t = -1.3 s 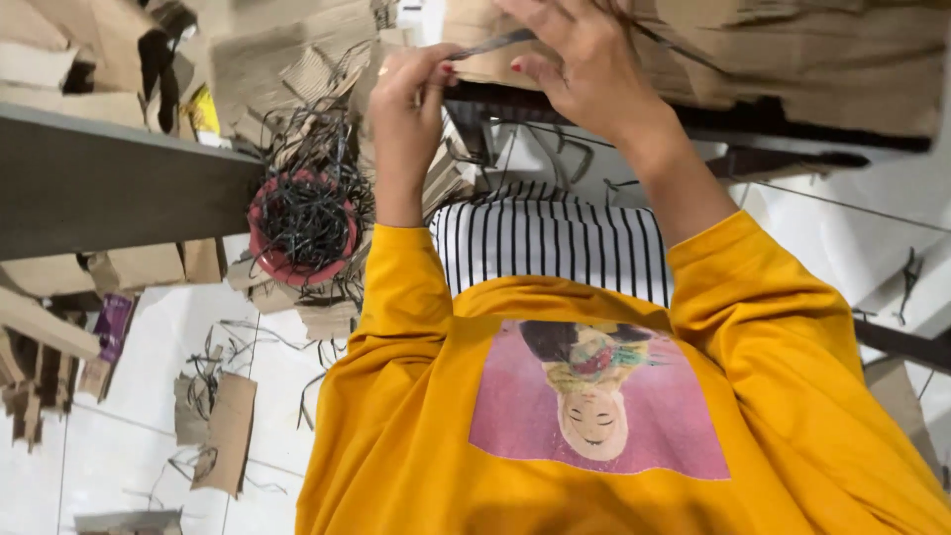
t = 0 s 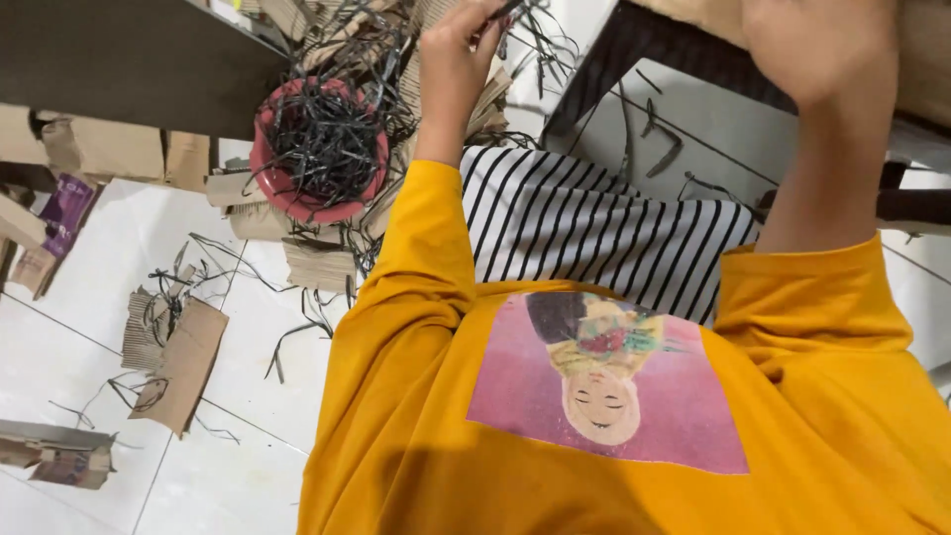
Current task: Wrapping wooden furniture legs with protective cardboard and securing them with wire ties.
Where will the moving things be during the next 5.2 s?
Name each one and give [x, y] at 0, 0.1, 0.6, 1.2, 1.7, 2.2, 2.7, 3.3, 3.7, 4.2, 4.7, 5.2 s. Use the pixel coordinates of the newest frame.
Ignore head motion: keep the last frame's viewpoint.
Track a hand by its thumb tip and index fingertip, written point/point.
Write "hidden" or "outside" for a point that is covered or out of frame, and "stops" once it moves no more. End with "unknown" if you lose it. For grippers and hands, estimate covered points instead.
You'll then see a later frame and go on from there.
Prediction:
long black plastic tie strip: [513, 7] [498, 7] outside outside outside outside [584, 60] [645, 157] [697, 197] [761, 174] [740, 181] [750, 191]
left hand: [501, 20]/[503, 4] [482, 28]/[483, 14] [436, 12]/[442, 1] outside outside outside/[531, 10] [581, 62]/[580, 56] [601, 196]/[596, 177] [716, 209]/[712, 203] [731, 163]/[740, 161] [738, 182]/[742, 185] [743, 191]/[737, 199]

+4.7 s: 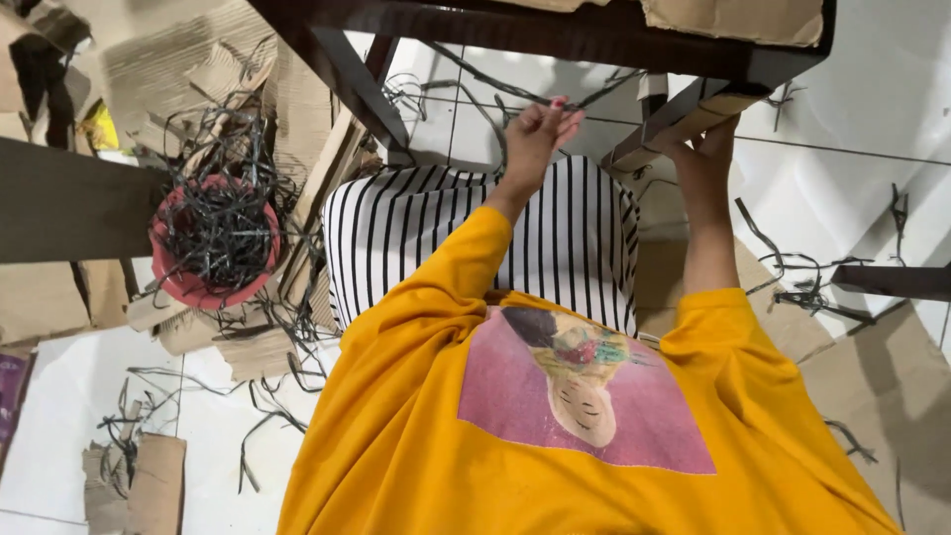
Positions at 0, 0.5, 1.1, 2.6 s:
long black plastic tie strip: [556, 104] [587, 117] outside hidden
left hand: [561, 108]/[567, 111] [584, 121]/[582, 130] [559, 175]/[579, 169] outside
right hand: [661, 143]/[698, 93] [706, 156]/[712, 116] [687, 131]/[687, 135] outside

